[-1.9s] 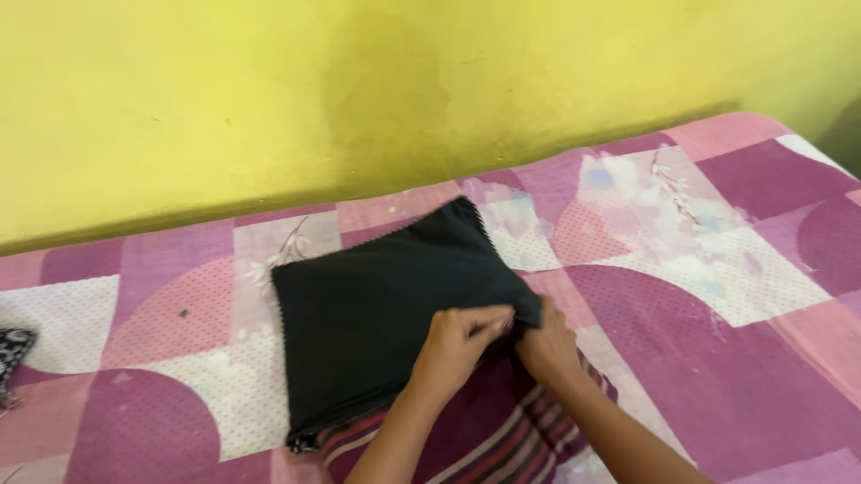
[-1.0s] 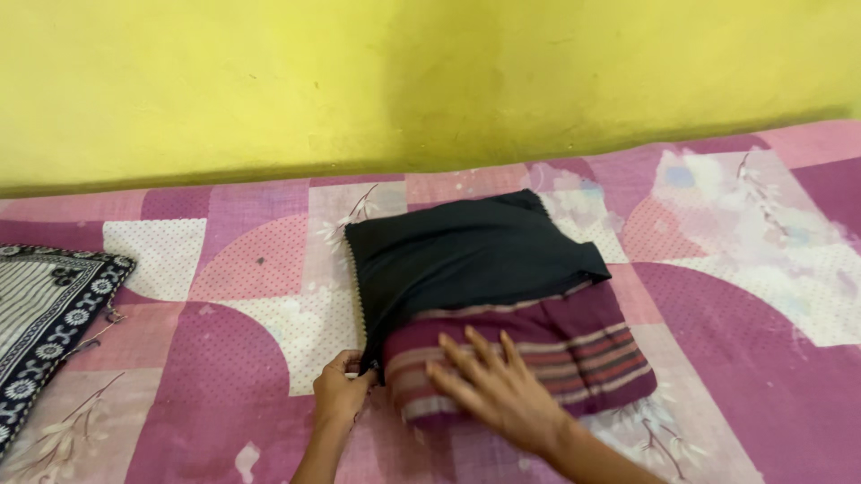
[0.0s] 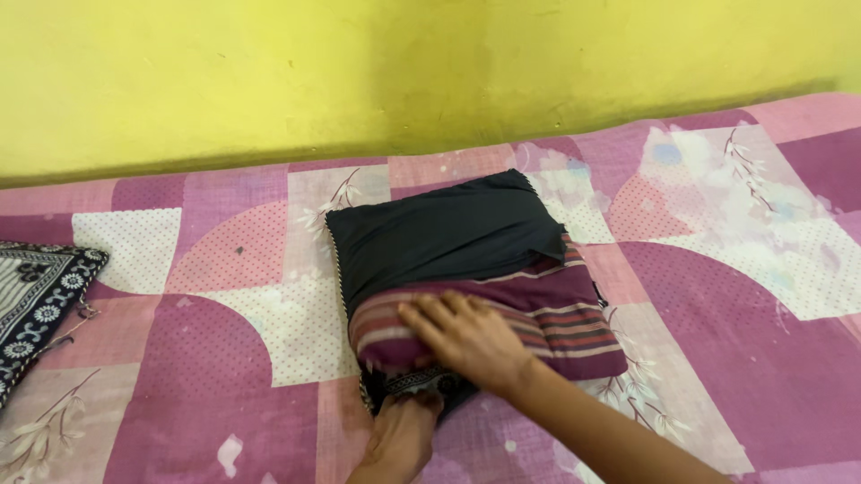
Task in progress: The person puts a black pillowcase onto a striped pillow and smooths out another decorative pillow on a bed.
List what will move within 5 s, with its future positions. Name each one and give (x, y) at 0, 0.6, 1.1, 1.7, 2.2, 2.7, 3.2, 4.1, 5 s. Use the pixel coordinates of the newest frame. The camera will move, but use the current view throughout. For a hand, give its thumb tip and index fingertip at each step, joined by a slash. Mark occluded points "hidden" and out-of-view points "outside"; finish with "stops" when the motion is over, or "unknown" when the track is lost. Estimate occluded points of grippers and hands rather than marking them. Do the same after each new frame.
black cushion cover with patterned front: (441, 245) (434, 245) (418, 251) (433, 254) (432, 247) (433, 249) (440, 249) (439, 281) (463, 270)
maroon striped pillow: (495, 323) (471, 342) (458, 328) (478, 345) (481, 336) (486, 332) (496, 337) (539, 331) (527, 338)
left hand: (418, 421)/(435, 410) (464, 437)/(457, 414) (539, 374)/(537, 339) (547, 437)/(558, 416) (417, 447)/(421, 410) (387, 427)/(393, 419) (388, 353)/(386, 350) (430, 381)/(433, 367) (377, 421)/(379, 422)
right hand: (432, 347)/(404, 304) (566, 380)/(599, 309) (571, 300)/(605, 282) (557, 327)/(604, 299) (506, 378)/(486, 328) (492, 408)/(448, 370) (460, 396)/(432, 358) (459, 409)/(453, 370) (422, 380)/(384, 362)

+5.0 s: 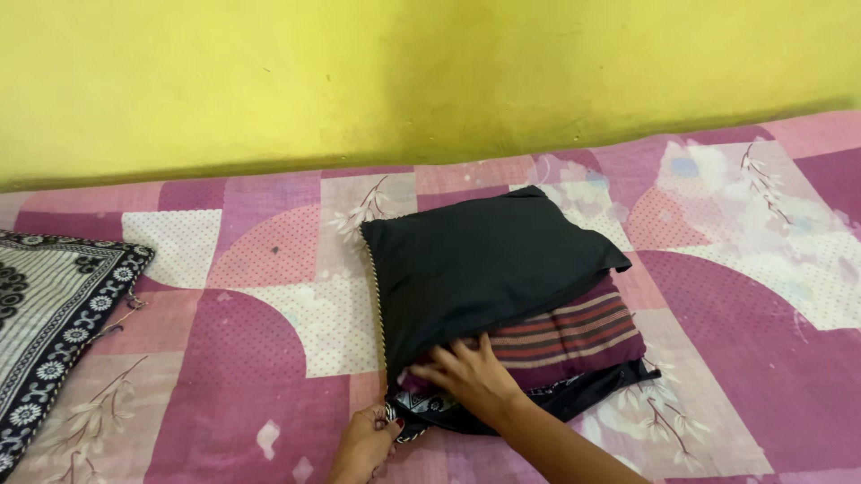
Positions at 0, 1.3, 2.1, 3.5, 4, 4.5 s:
black cushion cover with patterned front: (484, 276) (466, 295) (474, 289) stops
maroon striped pillow: (549, 343) (580, 356) (511, 363) hidden (532, 334) (532, 334)
left hand: (399, 421)/(401, 422) (537, 372)/(550, 369) (523, 426)/(530, 394) (465, 354)/(457, 349) (530, 357)/(523, 339) (514, 324)/(500, 332)
right hand: (445, 381)/(409, 362) (558, 397)/(556, 378) (608, 406)/(601, 405) (593, 299)/(597, 298) (590, 305)/(594, 305) (592, 306)/(595, 305)

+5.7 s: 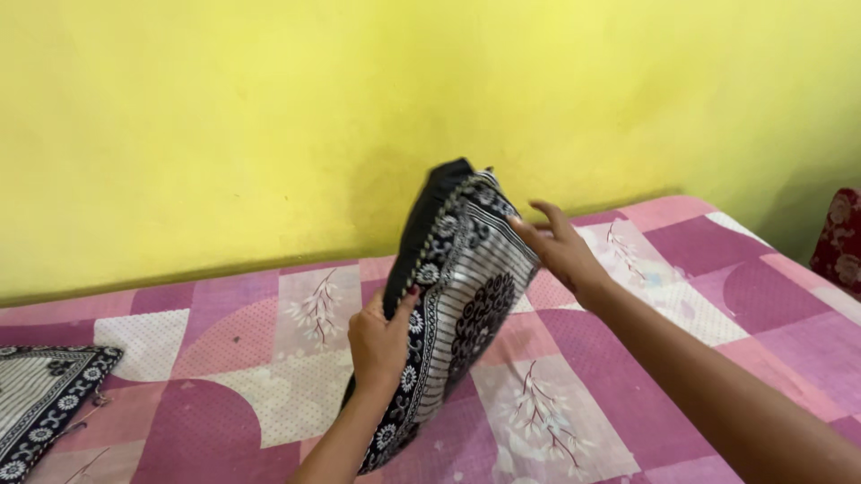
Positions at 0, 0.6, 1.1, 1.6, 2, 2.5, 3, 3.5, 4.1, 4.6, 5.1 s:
black cushion cover with patterned front: (451, 307) (476, 384) (483, 382) (436, 418) (453, 406) (479, 409) (482, 397) (452, 404) (454, 397) (451, 394) (450, 384)
left hand: (413, 295)/(408, 297) (377, 405)/(363, 418) (393, 465)/outside outside (348, 412)/(338, 441) (365, 455)/(364, 461) (382, 388)/(372, 390) (353, 396)/(332, 391) (346, 369)/(335, 371) (362, 360)/(332, 345) (452, 379)/(441, 358)
right hand: (513, 222)/(532, 207) (540, 384)/(560, 371) (572, 401)/(596, 419) (569, 458)/(583, 440) (557, 406)/(561, 427) (585, 381)/(591, 397) (565, 359)/(577, 384) (531, 358)/(555, 362) (510, 312)/(523, 317) (524, 334)/(534, 322) (447, 370)/(441, 350)

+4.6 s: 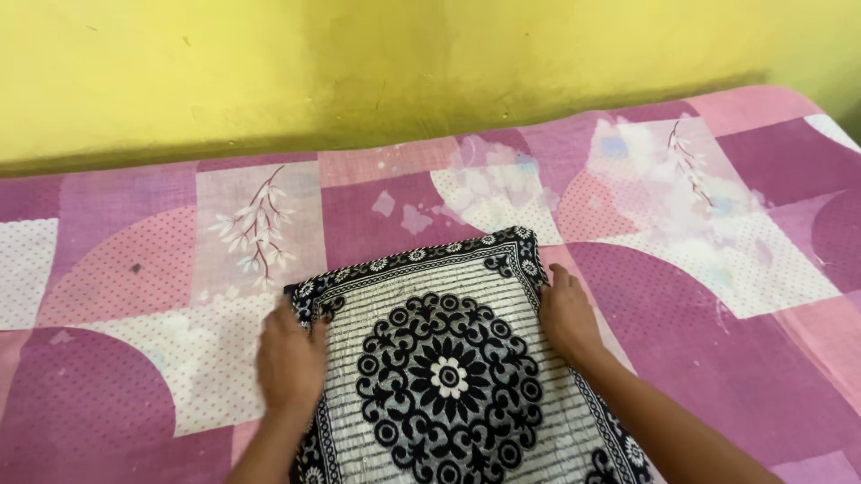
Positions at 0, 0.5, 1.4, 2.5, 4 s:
left hand: (324, 317)/(281, 295) (449, 352)/(433, 317) (318, 358)/(297, 328) (418, 411)/(392, 359) (468, 468)/(440, 394)
right hand: (542, 284)/(555, 266) (443, 341)/(434, 307) (515, 290)/(535, 261) (509, 383)/(504, 331) outside/(468, 399)

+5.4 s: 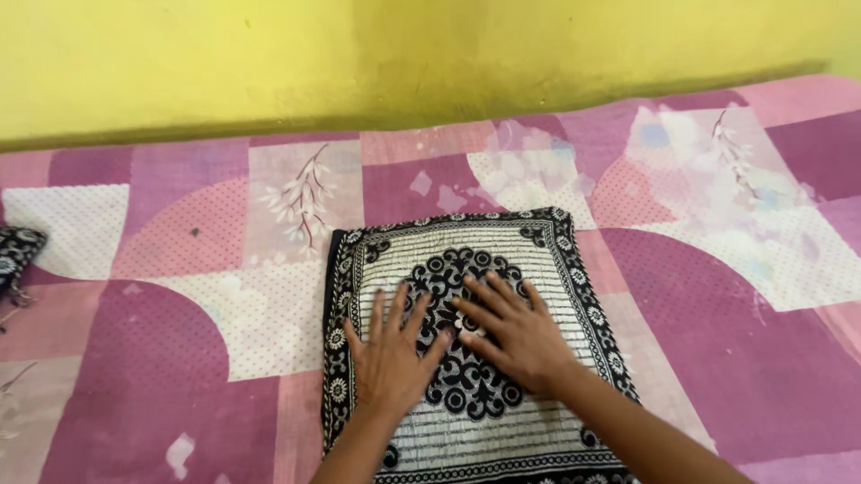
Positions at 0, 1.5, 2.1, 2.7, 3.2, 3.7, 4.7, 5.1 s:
black cushion cover with patterned front: (467, 329) (472, 335) (195, 315) outside outside outside outside hidden
left hand: (448, 333)/(423, 290) (372, 355)/(360, 356) (77, 377)/(69, 383) outside outside outside (42, 417)/(24, 380) (377, 351)/(379, 328)
right hand: (463, 337)/(458, 295) (567, 360)/(601, 345) (338, 259)/(363, 220) outside outside outside (170, 340)/(174, 302) (515, 367)/(526, 333)

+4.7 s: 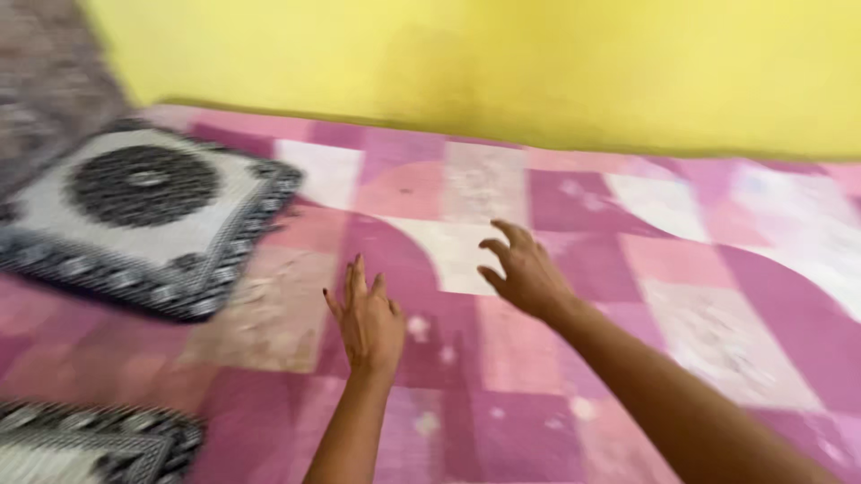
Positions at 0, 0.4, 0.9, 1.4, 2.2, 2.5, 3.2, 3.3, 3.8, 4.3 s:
left hand: (391, 299)/(381, 273) (620, 309)/(616, 296) outside outside outside unknown
right hand: (484, 267)/(486, 244) (734, 342)/(743, 320) outside outside unknown

